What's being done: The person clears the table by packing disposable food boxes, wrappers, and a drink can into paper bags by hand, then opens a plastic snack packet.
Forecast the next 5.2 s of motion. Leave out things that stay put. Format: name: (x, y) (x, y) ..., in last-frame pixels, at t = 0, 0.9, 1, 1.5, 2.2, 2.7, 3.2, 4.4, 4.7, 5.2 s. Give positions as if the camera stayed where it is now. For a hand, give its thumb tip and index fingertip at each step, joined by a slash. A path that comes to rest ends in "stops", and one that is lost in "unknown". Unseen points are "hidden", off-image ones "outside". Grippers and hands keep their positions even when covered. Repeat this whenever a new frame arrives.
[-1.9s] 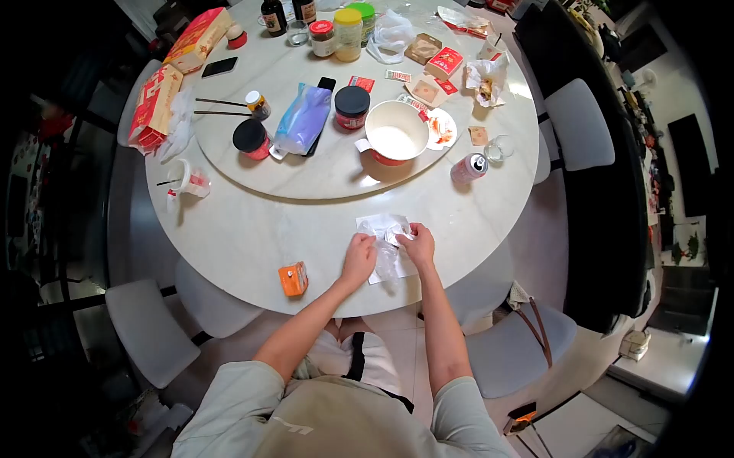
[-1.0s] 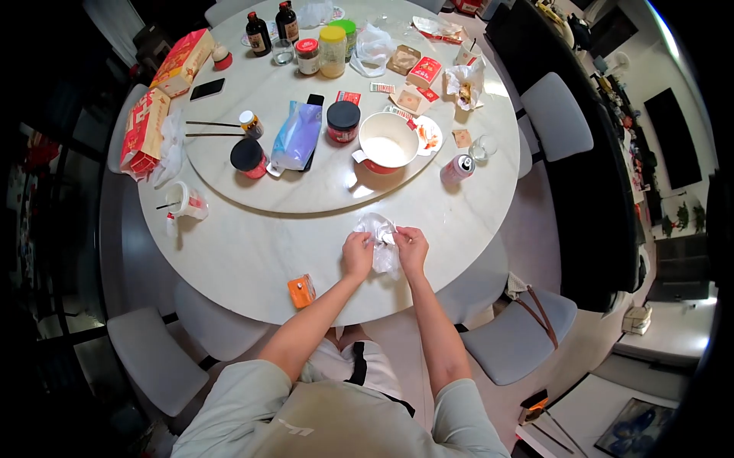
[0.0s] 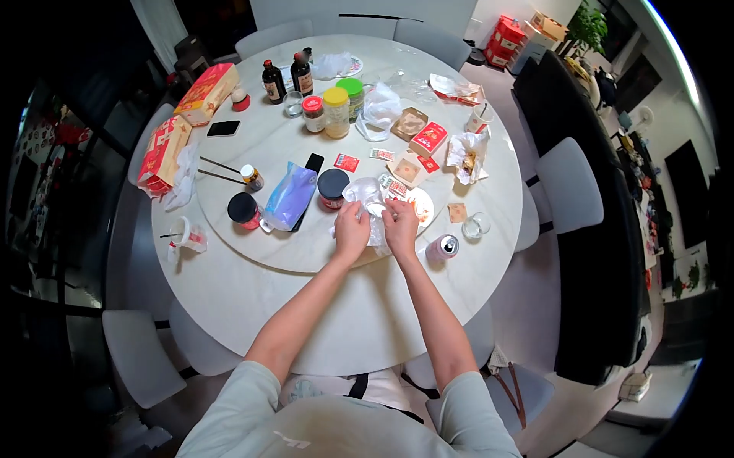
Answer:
pink drink can: (443, 248) (443, 248) (443, 248) (443, 248) (442, 249) (427, 255) (374, 215) (357, 220) stops
small orange drink carton: (273, 339) (273, 339) (273, 339) (273, 339) (272, 338) (270, 328) (267, 297) stops
left hand: (364, 214)/(359, 202) (366, 218)/(366, 218) (367, 214)/(369, 217) (357, 233)/(364, 232) (280, 353)/(256, 323) (276, 336)/(255, 318) (275, 302)/(254, 285) (316, 301)/(307, 280) (359, 298)/(357, 283) (411, 255)/(403, 236)
right hand: (386, 212)/(388, 201) (375, 222)/(376, 223) (375, 223)/(376, 224) (386, 223)/(383, 214) (435, 257)/(454, 237) (421, 263)/(444, 244) (366, 230)/(382, 201) (404, 298)/(420, 277) (419, 290)/(433, 272) (437, 236)/(442, 224)

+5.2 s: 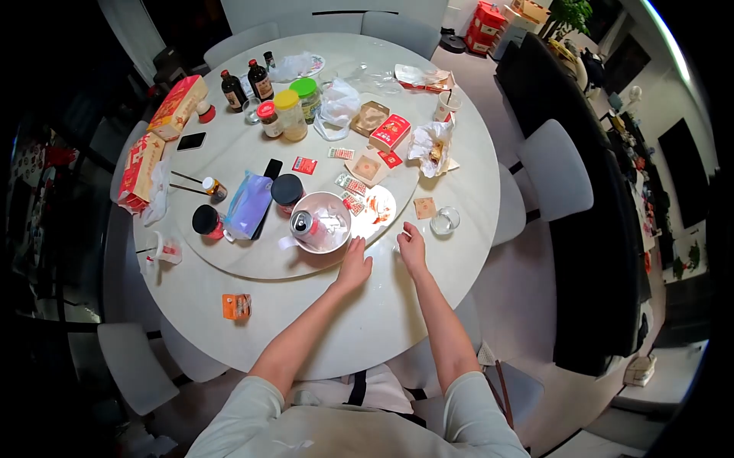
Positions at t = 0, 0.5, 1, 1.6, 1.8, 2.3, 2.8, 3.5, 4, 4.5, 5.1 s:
red and yellow paper bag: (178, 106) (178, 106) (178, 106) (178, 106) (178, 106) (178, 106) (178, 106) (177, 108) (171, 107) (163, 109) (156, 227)
left hand: (369, 258)/(360, 238) (374, 252)/(367, 227) (373, 265)/(373, 242) (148, 289)/(146, 276) (123, 300)/(121, 289) (123, 255)/(124, 247) (126, 171)/(131, 166) (174, 121)/(181, 131) (163, 123)/(166, 122) (133, 166)/(139, 158) (132, 286)/(137, 281)
right hand: (399, 235)/(405, 222) (395, 225)/(399, 216) (401, 201)/(412, 185) (200, 241)/(198, 217) (162, 264)/(160, 244) (161, 226)/(158, 207) (159, 157)/(154, 142) (183, 131)/(182, 121) (185, 134)/(185, 125) (174, 88)/(181, 93) (163, 225)/(159, 223)

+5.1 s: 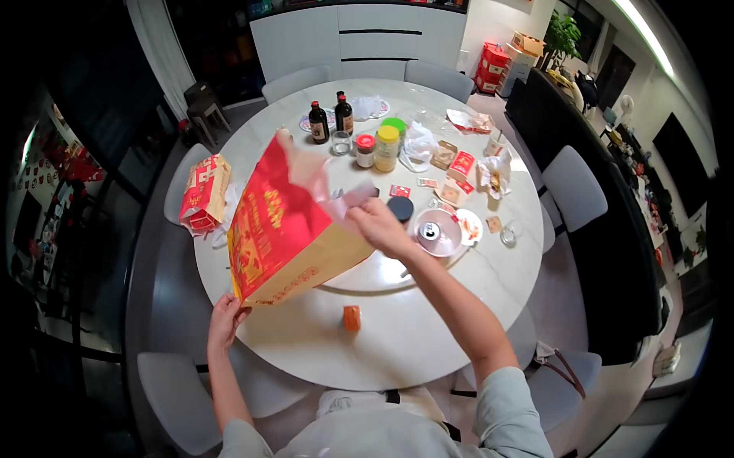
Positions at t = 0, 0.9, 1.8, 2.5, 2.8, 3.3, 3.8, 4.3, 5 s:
red and white paper bucket: (437, 235) (437, 235) (422, 234) (456, 259) (446, 267) (436, 298) (436, 309) (451, 294) (482, 256)
red and yellow paper bag: (294, 229) (318, 390) (443, 350) (489, 321) (471, 319) (449, 336) (438, 342) (450, 345) (427, 321)
red wrapped straws: hidden (305, 392) (305, 392) hidden hidden hidden hidden hidden (425, 318)
left hand: (237, 299)/(241, 294) (278, 399)/(274, 378) (413, 363)/(401, 345) (458, 296)/(450, 281) (433, 313)/(430, 300) (426, 324)/(425, 315) (406, 331)/(390, 315) (416, 307)/(413, 302) (411, 329)/(407, 317)
right hand: (350, 214)/(338, 214) (360, 354)/(344, 351) (460, 236)/(456, 237) (530, 245)/(519, 250) (508, 257)/(500, 263) (484, 277)/(477, 269) (470, 289)/(462, 278) (496, 271)/(481, 261) (546, 243)/(533, 234)

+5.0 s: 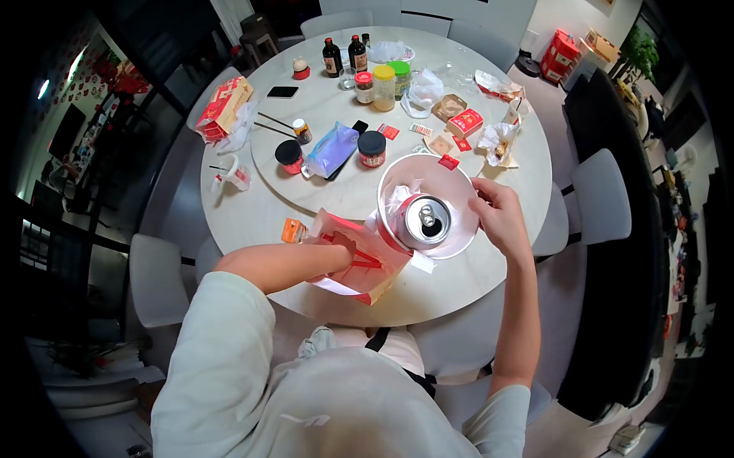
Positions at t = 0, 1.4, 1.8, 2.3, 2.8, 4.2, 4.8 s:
red and white paper bucket: (425, 207) (352, 251) (355, 250) (355, 248) (358, 241) (364, 276) (350, 254)
red and yellow paper bag: (358, 259) (313, 256) (313, 256) (313, 256) (335, 276) (359, 267) (352, 261)
red wrapped straws: (358, 255) (308, 157) (329, 113) stops
left hand: (339, 261)/(342, 249) (306, 164)/(307, 163) (325, 110)/(327, 111) (309, 201)/(317, 195) (301, 256)/(315, 231) (320, 279)/(337, 225) (307, 269)/(316, 220)
right hand: (474, 201)/(463, 187) (383, 226)/(372, 218) (388, 224)/(379, 213) (387, 220)/(377, 211) (386, 220)/(378, 209) (373, 249)/(375, 241) (364, 268)/(352, 256)

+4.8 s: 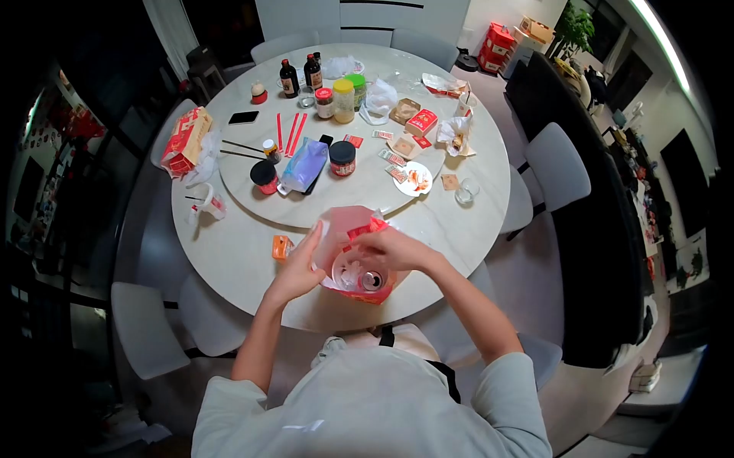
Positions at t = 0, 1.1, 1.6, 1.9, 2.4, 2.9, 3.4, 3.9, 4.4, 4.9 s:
red and yellow paper bag: (356, 256) (337, 245) stops
sauce-stained white paper lid: (413, 179) (413, 179) (413, 178) (411, 182) (410, 187) (412, 161) (388, 139) (335, 190) (333, 233) (340, 251)
left hand: (317, 270)/(317, 222) (418, 210)/(419, 196) (415, 199)/(403, 195) (410, 201)/(399, 197) (411, 200)/(404, 193) (420, 180)/(404, 170) (414, 165)/(389, 146) (340, 227)/(320, 210) (314, 248)/(291, 244) (321, 233)/(300, 227)
right hand: (371, 258)/(357, 249) (447, 201)/(442, 199) (431, 190)/(429, 187) (430, 189)/(428, 185) (433, 194)/(430, 190) (442, 167)/(437, 163) (432, 143)/(423, 137) (384, 177)/(372, 173) (369, 215)/(354, 209) (369, 209)/(359, 202)

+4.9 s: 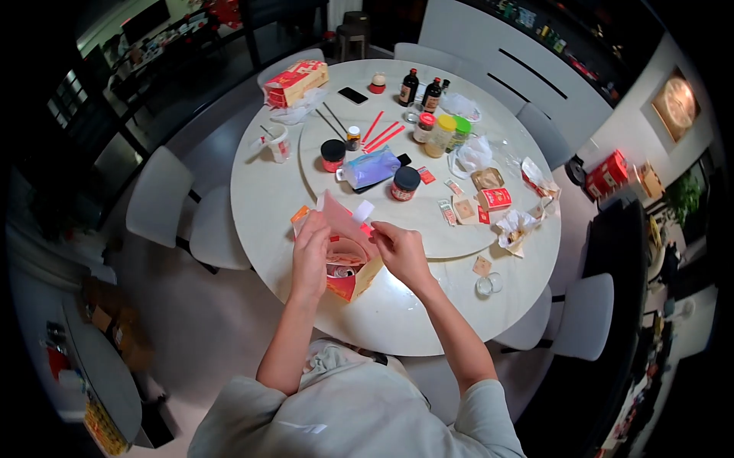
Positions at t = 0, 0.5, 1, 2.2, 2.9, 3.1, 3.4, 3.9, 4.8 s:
red and white ketchup packets: (447, 212) (447, 212) (447, 212) (450, 216) (453, 221) (459, 214) (445, 196) (341, 230) hidden
left hand: (323, 227)/(316, 211) (411, 236)/(409, 213) (459, 251)/(455, 239) (446, 213)/(446, 202) (442, 223)/(440, 210) (448, 220)/(444, 202) (441, 216)/(422, 181) (325, 225)/(309, 204) (454, 213)/(452, 197)
right hand: (378, 237)/(375, 225) (435, 239)/(435, 224) (468, 251)/(468, 242) (455, 223)/(456, 224) (459, 226)/(462, 219) (467, 219)/(469, 210) (456, 203)/(459, 185) (356, 231)/(353, 216) (457, 218)/(457, 210)

